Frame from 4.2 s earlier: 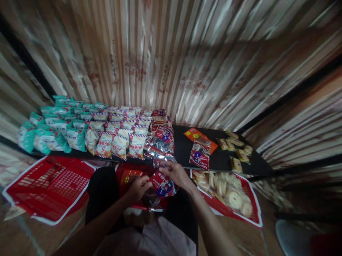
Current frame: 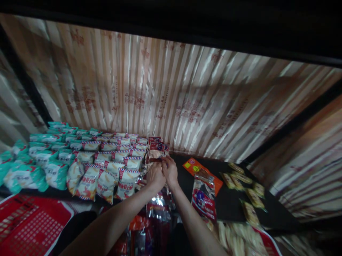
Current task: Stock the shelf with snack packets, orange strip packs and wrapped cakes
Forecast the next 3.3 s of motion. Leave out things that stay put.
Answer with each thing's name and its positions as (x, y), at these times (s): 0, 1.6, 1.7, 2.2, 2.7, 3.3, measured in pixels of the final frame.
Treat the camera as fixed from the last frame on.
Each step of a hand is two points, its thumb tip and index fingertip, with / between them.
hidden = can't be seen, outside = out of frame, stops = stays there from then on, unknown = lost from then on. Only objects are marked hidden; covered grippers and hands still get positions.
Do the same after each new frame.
red and silver snack packet: hidden (133, 243) (135, 240) (151, 214) (162, 185) (159, 161)
left hand: (162, 169)/(163, 166) (128, 236)/(129, 238) (130, 233)/(130, 236) (143, 228)/(141, 225) (154, 187)/(153, 175) (158, 170)/(156, 161)
right hand: (164, 161)/(160, 158) outside outside (154, 234)/(152, 229) (168, 187)/(172, 172) (164, 158)/(168, 149)

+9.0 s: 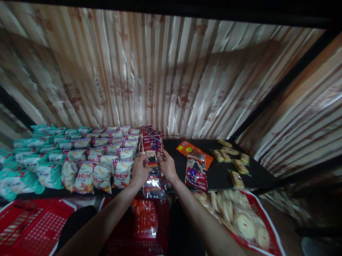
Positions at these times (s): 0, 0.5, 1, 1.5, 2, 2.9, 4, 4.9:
red and silver snack packet: (152, 151) (153, 155) (151, 155) (151, 154) (153, 158) (153, 160) (152, 160) (150, 154)
left hand: (147, 165)/(148, 157) (147, 168)/(147, 160) (148, 170)/(148, 162) (147, 170)/(148, 160) (150, 174)/(148, 163) (149, 172)/(151, 163) (148, 170)/(150, 161) (151, 164)/(146, 155)
right hand: (159, 154)/(157, 150) (160, 158)/(158, 155) (158, 162)/(158, 157) (160, 160)/(158, 153) (159, 164)/(159, 156) (160, 158)/(159, 152) (156, 155)/(158, 149) (154, 151)/(156, 147)

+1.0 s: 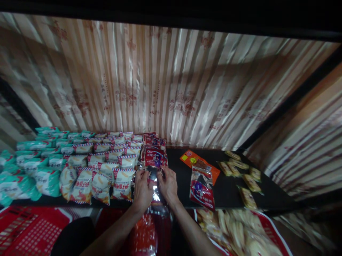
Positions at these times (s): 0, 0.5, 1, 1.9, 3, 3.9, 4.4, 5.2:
left hand: (149, 182)/(149, 173) (148, 182)/(150, 171) (151, 187)/(150, 174) (150, 184)/(152, 174) (149, 182)/(152, 172) (152, 175)/(148, 165) stops
right hand: (160, 173)/(160, 167) (162, 171)/(161, 163) (161, 176)/(161, 167) (163, 170)/(162, 163) (158, 166)/(160, 159) (156, 161)/(159, 156) (153, 162)/(152, 155) (144, 155)/(147, 148)

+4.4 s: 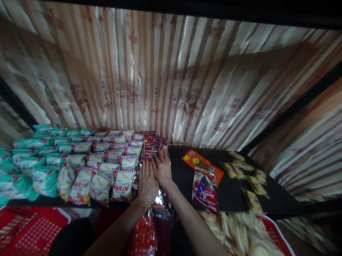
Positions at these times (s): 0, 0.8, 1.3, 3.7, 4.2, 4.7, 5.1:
red and silver snack packet: (205, 189) (205, 189) (205, 189) (165, 249) (159, 230) (162, 197) (157, 181)
right hand: (155, 161)/(154, 154) (145, 154)/(148, 147) (150, 152)/(152, 146) outside/(170, 254) (173, 243)/(168, 236) (173, 206)/(172, 203) (165, 184)/(167, 178)

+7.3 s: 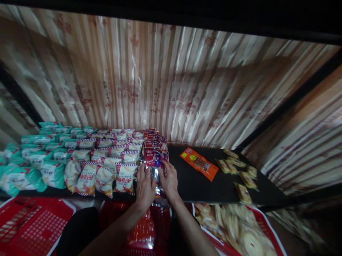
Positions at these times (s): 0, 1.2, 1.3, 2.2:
red and silver snack packet: (153, 166) (153, 156) stops
left hand: (152, 179)/(150, 168) (152, 169)/(152, 159) stops
right hand: (161, 168)/(162, 161) (158, 153)/(158, 149) (157, 153)/(158, 149) (153, 152)/(156, 148)

